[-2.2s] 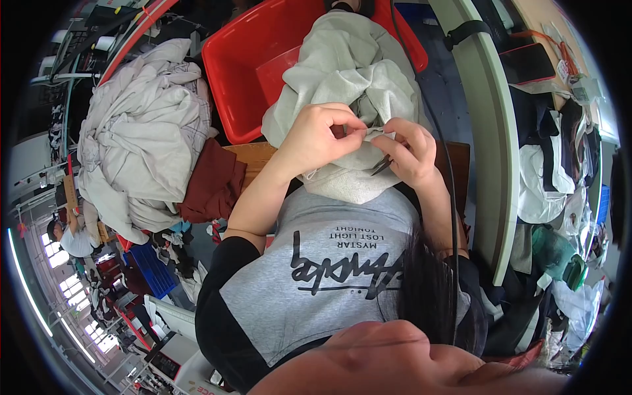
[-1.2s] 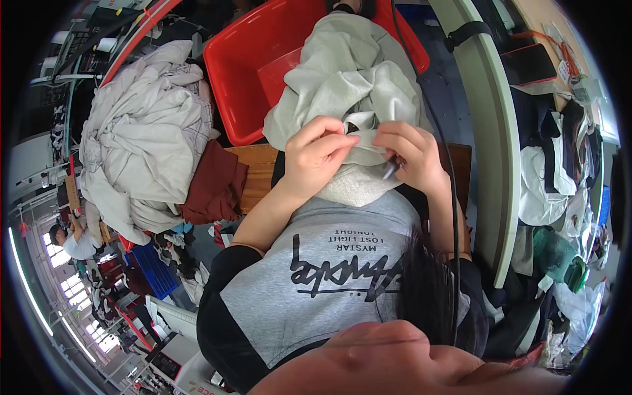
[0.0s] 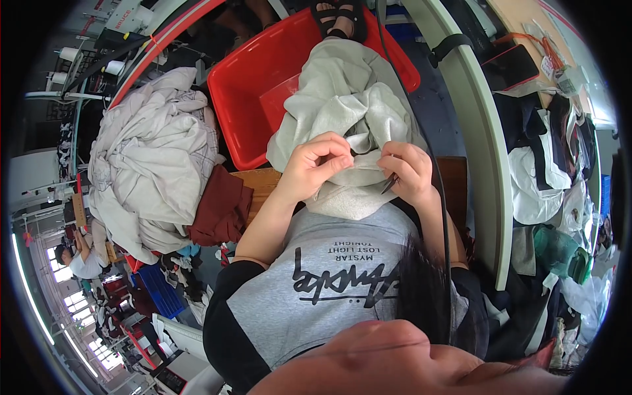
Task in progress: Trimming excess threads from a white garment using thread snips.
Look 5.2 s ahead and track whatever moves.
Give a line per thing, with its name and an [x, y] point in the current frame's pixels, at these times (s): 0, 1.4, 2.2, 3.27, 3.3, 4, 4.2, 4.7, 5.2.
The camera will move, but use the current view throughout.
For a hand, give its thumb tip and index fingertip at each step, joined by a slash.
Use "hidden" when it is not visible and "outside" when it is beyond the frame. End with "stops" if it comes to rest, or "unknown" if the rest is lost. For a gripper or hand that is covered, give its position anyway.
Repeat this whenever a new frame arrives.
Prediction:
off-white garment: [348, 118] [353, 117] [351, 120] [339, 125] [339, 123] [325, 125] [323, 122] [329, 123] [331, 124]
black thread snips: [390, 184] [381, 148] [359, 164] [380, 135] [381, 133] [401, 131] [368, 133] [350, 158] [349, 156]
left hand: [349, 161]/[350, 163] [341, 159]/[346, 161] [331, 173]/[337, 177] [237, 181]/[225, 161] [242, 170]/[229, 148] [347, 181]/[343, 170] [344, 163]/[337, 160] stops
right hand: [384, 165]/[383, 160] [371, 156]/[369, 140] [346, 164]/[346, 153] [361, 135]/[367, 128] [361, 133]/[367, 126] [369, 128]/[372, 118] [365, 139]/[372, 119] [356, 170]/[356, 154] [354, 168]/[354, 152]

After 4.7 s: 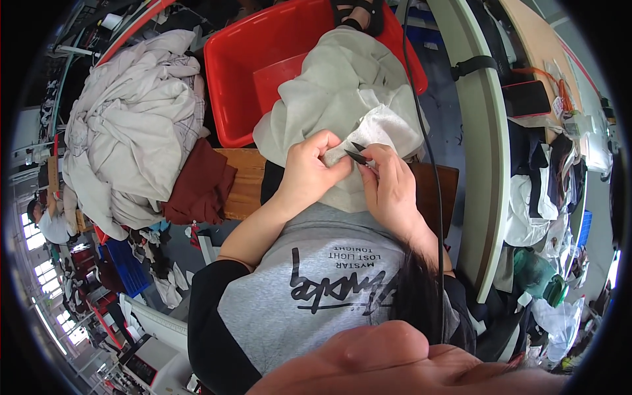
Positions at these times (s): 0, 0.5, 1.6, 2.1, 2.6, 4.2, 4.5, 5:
black thread snips: [359, 156] [358, 153] [381, 169] [368, 181] [405, 139] [385, 127] [389, 131] [397, 132]
left hand: [346, 159]/[339, 153] [346, 159]/[339, 154] [360, 163]/[352, 151] [358, 141]/[348, 151] [379, 105]/[374, 120] [342, 114]/[348, 113] [339, 118]/[344, 116] [325, 104]/[329, 100]
right hand: [363, 169]/[368, 153] [361, 167]/[366, 151] [353, 175]/[366, 158] [361, 170]/[359, 166] [380, 127]/[380, 130] [360, 121]/[366, 112] [368, 120]/[369, 113] [379, 123]/[378, 116]

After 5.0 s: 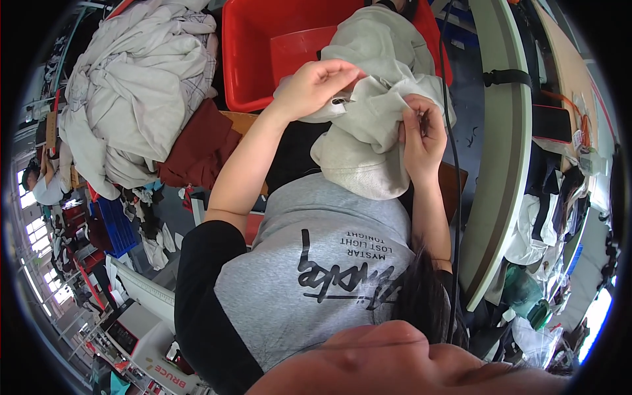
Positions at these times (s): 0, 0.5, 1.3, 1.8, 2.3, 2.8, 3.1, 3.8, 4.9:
off-white garment: [371, 99] [373, 91] [386, 105] [399, 109] [401, 108] [399, 107] [400, 107] [401, 110] [391, 105]
black thread snips: [424, 124] [347, 114] [386, 143] [410, 162] [407, 159] [394, 164] [394, 161] [419, 150] [408, 162]
left hand: [352, 81]/[356, 78] [322, 96]/[325, 90] [391, 100]/[397, 113] [400, 127]/[395, 133] [400, 138]/[392, 141] [378, 110]/[379, 122] [385, 119]/[384, 130] [354, 93]/[359, 101] [359, 148]/[357, 135]
right hand: [406, 112]/[407, 104] [354, 118]/[344, 96] [432, 165]/[408, 162] [405, 167]/[396, 181] [402, 163]/[392, 176] [395, 169]/[389, 181] [392, 167]/[387, 179] [417, 156]/[397, 175] [409, 169]/[397, 178]

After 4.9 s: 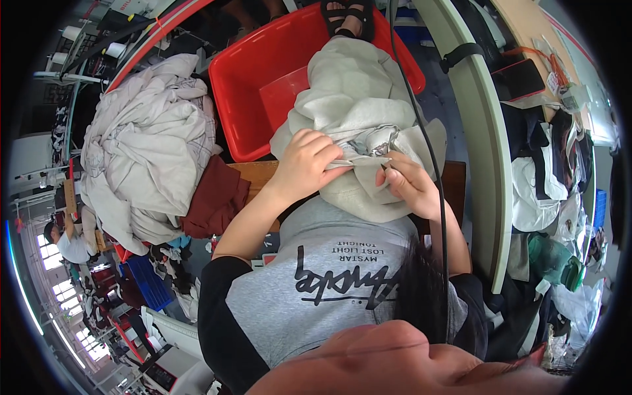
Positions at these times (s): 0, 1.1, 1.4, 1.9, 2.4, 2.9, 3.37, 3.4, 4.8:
off-white garment: [357, 123] [359, 145] [356, 138] [351, 136] [344, 136] stops
black thread snips: [386, 168] [418, 107] [409, 132] [370, 161] [367, 170] [364, 168] [367, 170] [366, 170] [370, 162]
left hand: [343, 169]/[338, 158] [359, 100]/[369, 115] [380, 162]/[376, 150] [342, 167]/[337, 162] [342, 169]/[340, 163] [340, 170]/[341, 164] [339, 164]/[330, 159] stops
right hand: [387, 174]/[382, 186] [398, 121]/[396, 107] [395, 146]/[389, 126] [373, 167]/[368, 170] [362, 177]/[368, 186] [360, 174]/[370, 188] [360, 173]/[370, 188] [359, 174]/[370, 189] [360, 169]/[371, 189]

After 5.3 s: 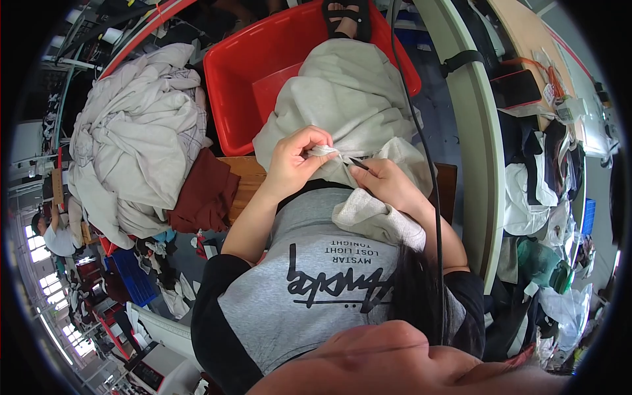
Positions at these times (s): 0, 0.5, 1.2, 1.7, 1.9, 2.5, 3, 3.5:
black thread snips: [360, 165] [357, 164] [356, 162] [384, 167] [403, 177] [348, 161] stops
left hand: [334, 155]/[323, 148] [332, 157]/[323, 151] [332, 167]/[330, 163] [307, 125]/[298, 123] [306, 147]/[295, 140] [313, 139]/[301, 136] [316, 140]/[305, 137] [321, 154]/[310, 151]
right hand: [351, 170]/[364, 188] [349, 169]/[365, 189] [349, 166]/[359, 186] [377, 169]/[378, 192] [392, 180]/[393, 201] [343, 168]/[351, 181] [345, 170]/[355, 190] [345, 166]/[354, 187]

